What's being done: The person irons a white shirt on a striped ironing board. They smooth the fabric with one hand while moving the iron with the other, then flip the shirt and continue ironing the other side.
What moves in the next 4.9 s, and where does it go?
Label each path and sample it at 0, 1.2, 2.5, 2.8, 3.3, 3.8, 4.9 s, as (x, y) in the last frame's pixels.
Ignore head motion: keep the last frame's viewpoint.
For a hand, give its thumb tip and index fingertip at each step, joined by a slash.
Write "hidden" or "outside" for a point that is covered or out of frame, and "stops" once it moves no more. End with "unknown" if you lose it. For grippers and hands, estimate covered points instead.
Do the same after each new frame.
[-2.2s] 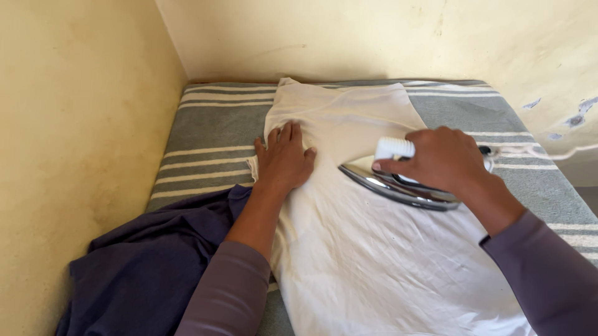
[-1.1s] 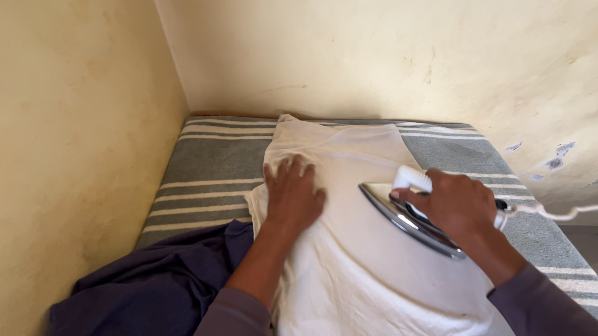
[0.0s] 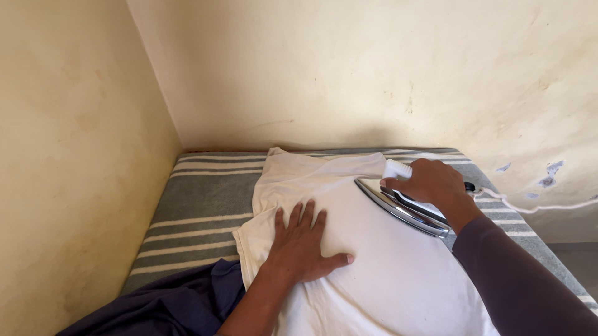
white and chrome clothes iron: (409, 201) (444, 254) (444, 254) (431, 243) (424, 247) (400, 315) (424, 245)
left hand: (349, 262)/(320, 211) (334, 258)/(327, 224) (306, 282)/(293, 265) (323, 247)/(304, 216) (323, 248)/(304, 220) (311, 245)/(304, 220) (309, 243)/(303, 220)
right hand: (381, 186)/(414, 186) (387, 298)/(396, 276) (417, 277)/(426, 253) (396, 211)/(412, 192) (388, 229)/(402, 221) (367, 316)/(373, 300) (393, 224)/(401, 194)

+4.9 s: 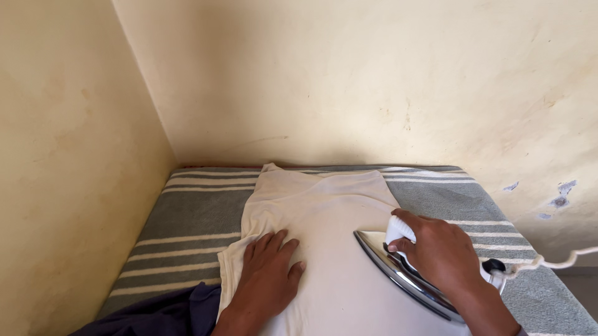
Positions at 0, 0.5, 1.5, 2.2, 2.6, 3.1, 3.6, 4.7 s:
white and chrome clothes iron: (420, 271) (424, 266) (399, 232) (390, 240) (380, 255) (373, 258) (378, 263) (400, 223)
left hand: (300, 267)/(295, 241) (300, 267)/(295, 242) (300, 264)/(292, 243) (296, 259)/(286, 235) (286, 252)/(276, 228) (283, 245)/(277, 228) (282, 238)/(275, 229) (287, 241)/(280, 230)
right hand: (387, 248)/(396, 215) (433, 257)/(443, 229) (414, 226)/(422, 208) (409, 246)/(408, 214) (402, 260)/(396, 227) (392, 262)/(392, 232) (415, 286)/(400, 228) (417, 239)/(425, 199)

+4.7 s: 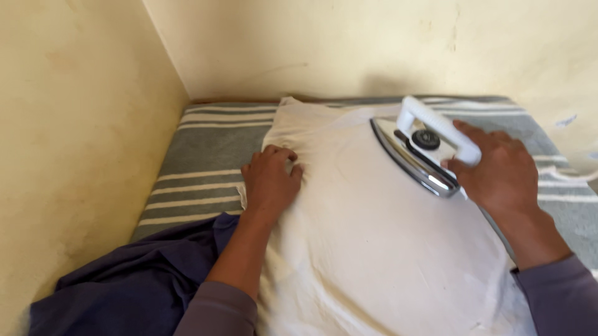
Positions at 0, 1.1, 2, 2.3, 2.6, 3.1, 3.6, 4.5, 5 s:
white and chrome clothes iron: (423, 149) (430, 168) (423, 220) (408, 212) (388, 198) (396, 170) (445, 155) (447, 158) (425, 139)
left hand: (300, 169)/(293, 158) (295, 167)/(290, 160) (295, 166)/(289, 158) (287, 168)/(287, 157) stops
right hand: (441, 166)/(456, 122) (459, 195)/(473, 150) (464, 216)/(435, 185) (447, 210)/(427, 171) (420, 196)/(409, 160) (430, 168)/(426, 140) (479, 155)/(483, 127) (497, 187)/(496, 148) (466, 160)/(466, 127)

